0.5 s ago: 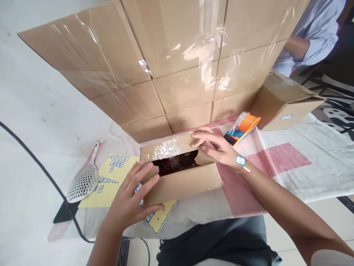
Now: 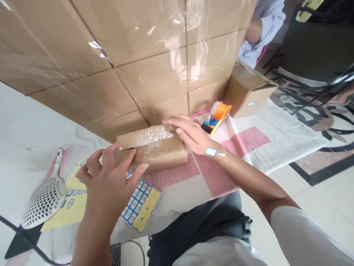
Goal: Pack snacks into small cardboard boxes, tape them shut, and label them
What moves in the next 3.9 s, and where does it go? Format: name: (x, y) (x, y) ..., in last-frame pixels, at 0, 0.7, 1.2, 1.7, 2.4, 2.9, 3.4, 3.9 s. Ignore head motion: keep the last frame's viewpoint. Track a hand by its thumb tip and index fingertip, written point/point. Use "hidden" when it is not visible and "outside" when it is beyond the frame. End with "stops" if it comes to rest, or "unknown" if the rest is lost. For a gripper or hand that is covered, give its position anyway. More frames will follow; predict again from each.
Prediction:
small oblong cardboard box: (155, 149) (153, 156) (155, 152) (142, 153) (144, 154) (144, 154) (140, 156) (148, 151)
strip of clear tape: (221, 154) (206, 177) (148, 152) (146, 144) (149, 150) (146, 146) (143, 149) (149, 142)
left hand: (143, 165)/(138, 156) (196, 182)/(194, 191) (139, 157)/(113, 151) (144, 143)/(135, 140) (146, 141)/(142, 139) unknown
right hand: (176, 133)/(163, 125) (178, 109)/(165, 111) (171, 110)/(165, 117) (151, 150)/(157, 156) (142, 161)/(146, 172) (146, 160)/(146, 169) (141, 168)/(144, 177) (143, 157)/(142, 160)

